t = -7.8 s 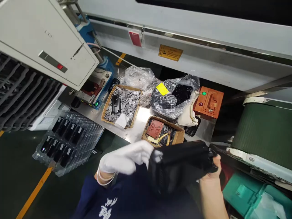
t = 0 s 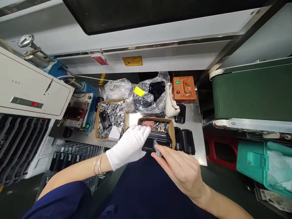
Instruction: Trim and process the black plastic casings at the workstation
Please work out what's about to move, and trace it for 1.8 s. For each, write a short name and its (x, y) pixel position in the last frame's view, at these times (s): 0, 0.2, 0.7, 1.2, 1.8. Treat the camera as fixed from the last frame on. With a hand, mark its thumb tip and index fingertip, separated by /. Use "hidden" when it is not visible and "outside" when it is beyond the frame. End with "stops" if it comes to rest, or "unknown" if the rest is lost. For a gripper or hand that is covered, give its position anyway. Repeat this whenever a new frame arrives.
black plastic casing: (156, 142) (151, 140) (142, 137) (127, 126) (119, 124)
small grey plate: (157, 149) (154, 144) (145, 142) (127, 125) hidden
left hand: (143, 144)/(148, 134) (143, 143)/(144, 133) (132, 138)/(138, 127) (126, 133)/(126, 121) (124, 131)/(124, 125)
right hand: (157, 151)/(157, 147) (159, 144)/(159, 140) (148, 141)/(155, 149) unknown

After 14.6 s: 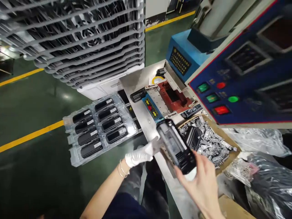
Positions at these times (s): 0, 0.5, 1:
black plastic casing: (176, 147) (182, 101) (177, 95)
left hand: (153, 160)/(163, 144) (145, 104)/(143, 95) (148, 102)/(149, 94)
right hand: (177, 164)/(190, 150) (180, 110)/(195, 103) (176, 103)/(188, 97)

